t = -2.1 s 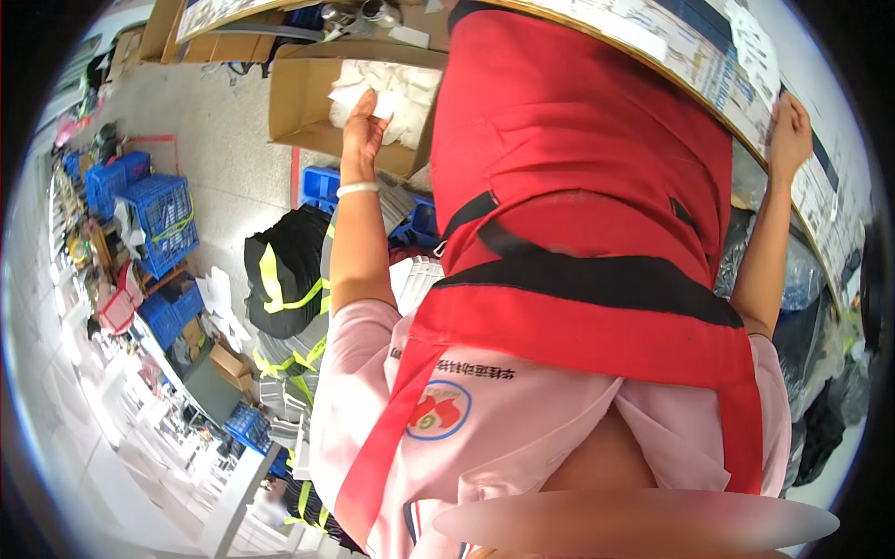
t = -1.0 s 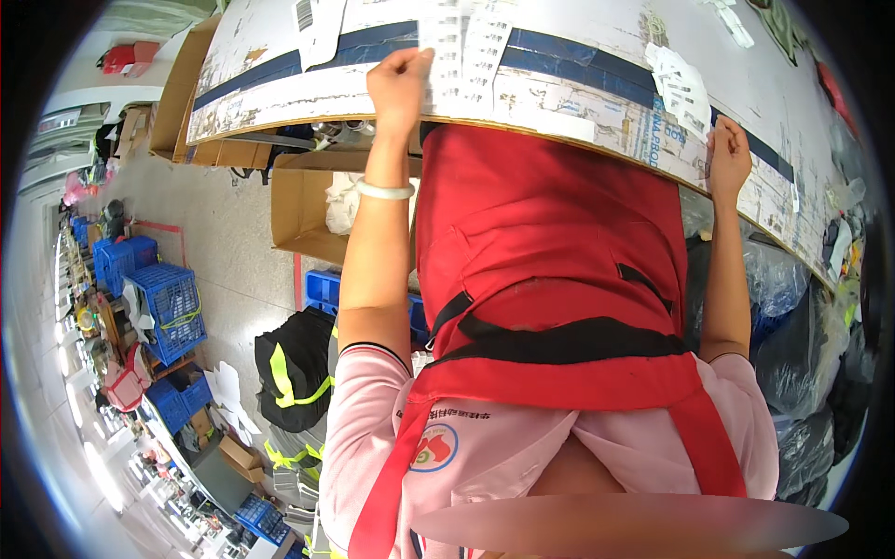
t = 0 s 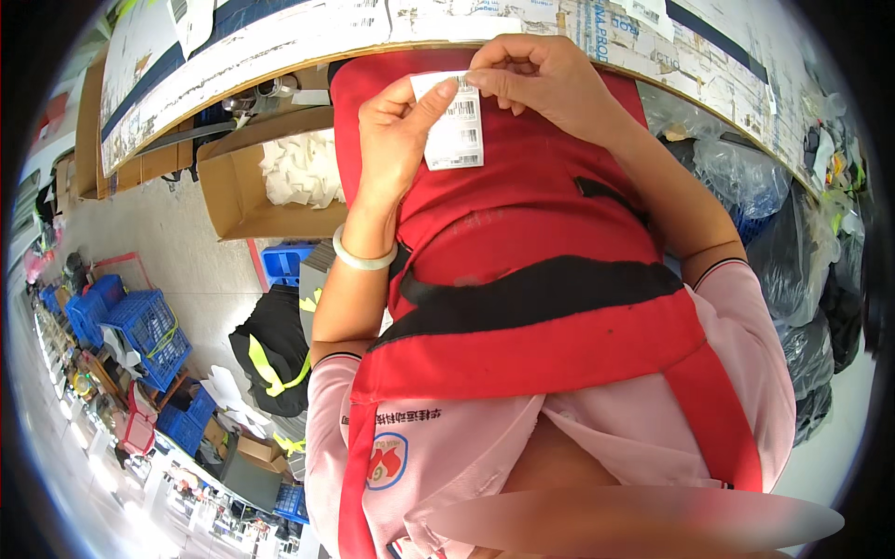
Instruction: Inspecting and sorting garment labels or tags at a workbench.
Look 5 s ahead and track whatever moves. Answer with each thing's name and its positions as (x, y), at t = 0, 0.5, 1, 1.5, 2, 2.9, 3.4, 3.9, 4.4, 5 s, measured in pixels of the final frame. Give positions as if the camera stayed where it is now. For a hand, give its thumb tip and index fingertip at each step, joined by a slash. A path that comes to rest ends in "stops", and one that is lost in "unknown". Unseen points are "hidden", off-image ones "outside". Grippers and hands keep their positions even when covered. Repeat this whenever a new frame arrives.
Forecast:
white barcode label backing strip: (450, 122) (450, 130) (452, 132) (469, 120) (448, 126) (450, 123) (449, 123) (448, 124) (437, 128) (453, 126)
small barcode sticker: (450, 84) (455, 95) (456, 98) (482, 30) (532, 32) (479, 23) (475, 26) (475, 28) hidden hidden
small barcode sticker: (456, 108) (456, 123) (457, 124) (472, 92) (450, 89) (451, 87) (450, 86) (450, 85) (443, 89) (459, 92)
small barcode sticker: hidden hidden hidden (470, 116) (451, 110) (452, 108) (452, 107) (451, 107) (445, 110) (459, 115)
small barcode sticker: hidden hidden hidden (469, 141) (453, 135) (454, 132) (454, 132) (452, 130) (446, 134) (460, 142)
small barcode sticker: hidden hidden hidden (468, 161) (454, 159) (457, 157) (455, 156) (454, 155) (448, 160) (462, 164)
left hand: (450, 88)/(458, 81) (452, 95)/(466, 93) (452, 99)/(459, 96) (447, 96)/(454, 91) (424, 96)/(432, 93) (425, 93)/(434, 90) (425, 91)/(433, 89) (426, 92)/(433, 88) (421, 94)/(427, 91) (435, 97)/(440, 93)
right hand: (479, 79)/(474, 81) (485, 87)/(476, 90) (484, 97)/(477, 103) (512, 33)/(506, 25) (515, 48)/outside (501, 15)/(505, 23) (500, 17)/(504, 26) (498, 17)/(500, 26) (646, 9)/(652, 15) (479, 81)/(474, 85)

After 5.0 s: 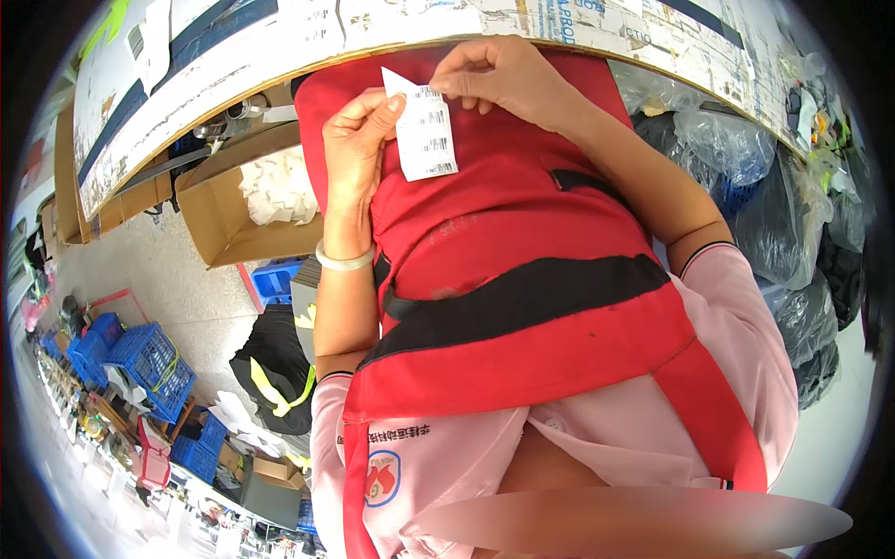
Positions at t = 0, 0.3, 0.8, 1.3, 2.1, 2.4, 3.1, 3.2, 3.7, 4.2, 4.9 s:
white barcode label backing strip: (422, 129) (422, 128) (408, 134) (414, 132) (418, 129) (405, 135) (410, 128) (416, 132) (430, 112) (422, 136) (421, 137)
small barcode sticker: (422, 94) (418, 93) (428, 35) (433, 20) (434, 11) outside hidden hidden hidden hidden hidden
small barcode sticker: (425, 117) (424, 116) (404, 115) (411, 113) (417, 108) (404, 116) (414, 122) (413, 112) (422, 74) (432, 19) (433, 23)
small barcode sticker: (429, 145) (429, 142) (415, 137) (422, 136) (425, 130) (413, 139) (431, 143) (427, 137) (423, 132) stops
small barcode sticker: (434, 168) (432, 167) (426, 161) (431, 157) (435, 153) (425, 162) (443, 163) (436, 157) (434, 152) stops
left hand: (398, 102)/(403, 97) (395, 99)/(402, 92) (361, 88)/(380, 95) (370, 86)/(390, 90) (374, 82)/(391, 90) (357, 92)/(373, 90) (360, 88)/(363, 66) (385, 100)/(383, 72) (397, 95)/(422, 102) (387, 88)/(418, 99) (389, 88)/(418, 100)
right hand: (441, 80)/(437, 84) (432, 85)/(430, 90) (453, 24)/(451, 34) (452, 9)/(460, 19) (459, 5)/(462, 17) outside (427, 132)/(436, 135) (430, 125)/(435, 129) (447, 58)/(441, 60) (451, 7)/(459, 19) (450, 10)/(455, 20)

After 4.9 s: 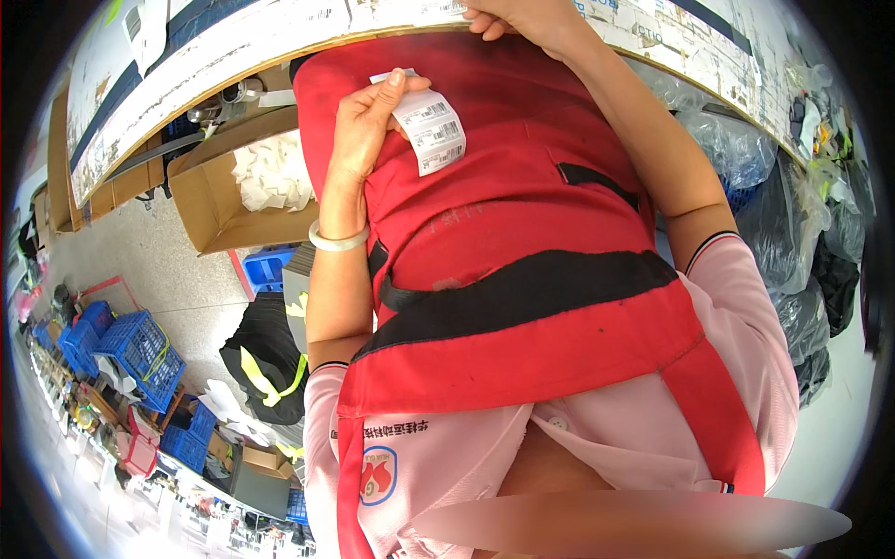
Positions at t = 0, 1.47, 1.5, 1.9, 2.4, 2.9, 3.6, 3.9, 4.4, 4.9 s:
white barcode label backing strip: (427, 123) (424, 108) (424, 107) (420, 118) (421, 117) (421, 117) (414, 116) (416, 118) (422, 99) (426, 96)
small barcode sticker: (425, 113) (412, 96) (412, 95) (446, 7) (445, 4) (444, 4) outside hidden hidden hidden
small barcode sticker: (436, 134) (431, 113) (431, 112) (432, 129) (432, 128) (432, 126) (426, 124) (425, 126) (428, 93) (433, 97)
small barcode sticker: (442, 157) (441, 137) (441, 136) (443, 150) (442, 149) (442, 149) (436, 148) (435, 148) (439, 117) (442, 116)
left hand: (397, 71)/(425, 85) (425, 103)/(425, 84) (425, 104)/(425, 85) (388, 74)/(419, 87) unknown
right hand: outside/(469, 6) (443, 88)/(441, 93) (444, 84)/(440, 88) (469, 10)/(470, 18) outside/(474, 4) outside/(473, 5) outside outside (445, 106)/(445, 110) (448, 83)/(447, 80)

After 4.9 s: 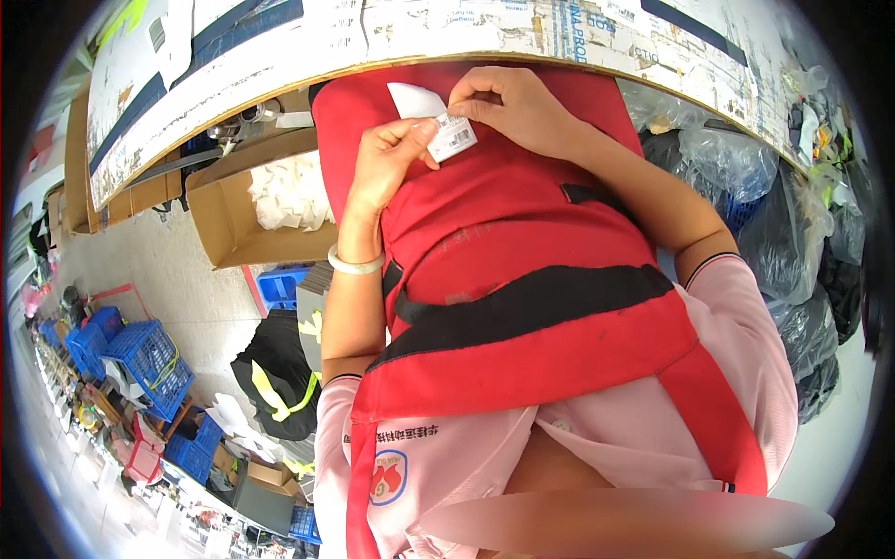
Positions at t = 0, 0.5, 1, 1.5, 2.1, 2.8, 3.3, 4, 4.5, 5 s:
white barcode label backing strip: (438, 122) (428, 132) (428, 132) (428, 134) (421, 137) (426, 123) (421, 110) (423, 125) stops
small barcode sticker: (445, 123) (457, 28) (448, 27) (444, 29) (516, 5) hidden hidden hidden hidden hidden
small barcode sticker: (453, 141) (447, 160) (448, 159) (447, 159) (439, 161) (440, 140) (433, 122) (451, 28) stops
left hand: (435, 127)/(446, 129) (408, 108)/(435, 121) (414, 110)/(436, 120) (413, 111)/(435, 119) (406, 120)/(424, 120) (429, 118)/(433, 107) (437, 130)/(442, 126) (414, 110)/(436, 123) stops
right hand: (459, 110)/(458, 107) (479, 24)/(483, 34) (474, 24)/(479, 33) (473, 24)/(479, 34) (546, 5)/(543, 16) (450, 144)/(464, 148) (453, 107)/(450, 106) (475, 22)/(479, 32) stops

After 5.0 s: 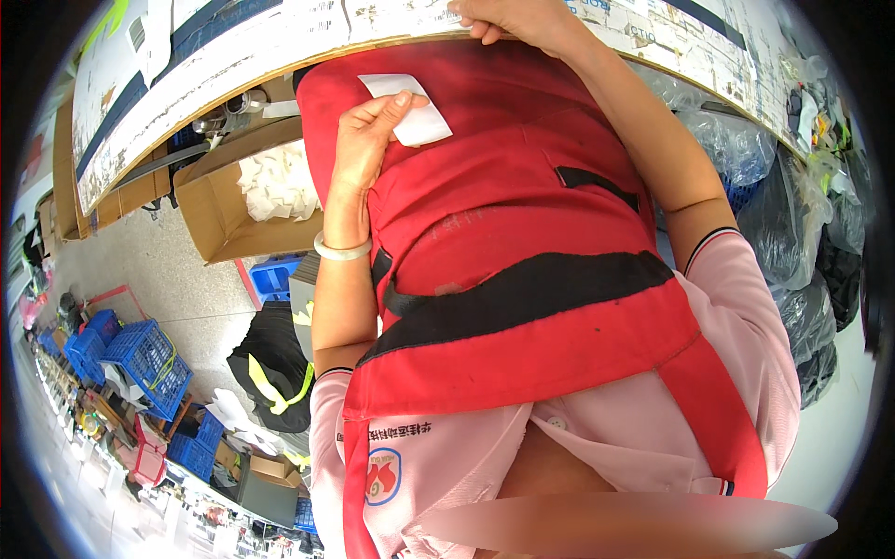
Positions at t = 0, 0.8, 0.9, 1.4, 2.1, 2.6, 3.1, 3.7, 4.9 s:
white barcode label backing strip: (411, 112) (411, 110) (410, 109) (288, 170) hidden hidden hidden hidden hidden
white barcode label backing strip: (317, 21) (317, 21) (317, 21) (317, 21) (317, 21) (317, 21) outside (296, 3) (279, 9)
small barcode sticker: (435, 11) outside hidden hidden hidden hidden hidden hidden hidden
left hand: (405, 96)/(424, 103) (403, 98)/(419, 100) (403, 98)/(419, 100) (273, 166)/(276, 152) (279, 196)/(276, 187) outside outside/(281, 4) (256, 24)/(248, 14) (235, 27)/(231, 19)
right hand: (463, 3)/(464, 12) outside outside/(632, 0) outside outside outside outside outside outside

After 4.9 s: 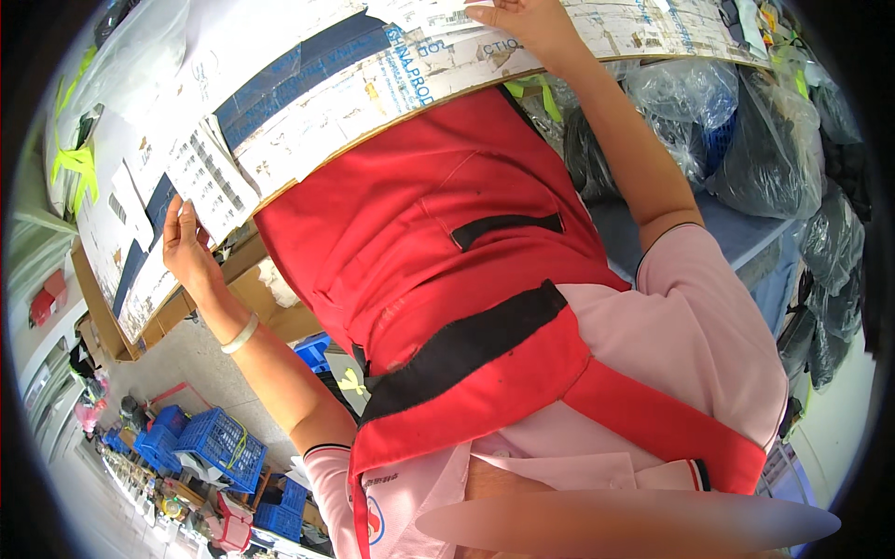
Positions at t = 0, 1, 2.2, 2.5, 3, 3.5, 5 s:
white barcode label backing strip: (207, 184) (209, 187) (197, 208) (263, 242) (296, 289) (309, 299) (321, 268)
left hand: (186, 205)/(181, 196) (187, 208)/(183, 198) (193, 214)/(182, 200) (266, 228)/(252, 206) (315, 221)/(320, 211) (328, 237)/(331, 225) (320, 233)/(323, 225)
right hand: (474, 7)/outside (469, 39)/(461, 31) (386, 43)/(376, 32) (304, 223)/(307, 214) (310, 210)/(317, 205) (338, 224)/(339, 227) (319, 162)/(278, 124)

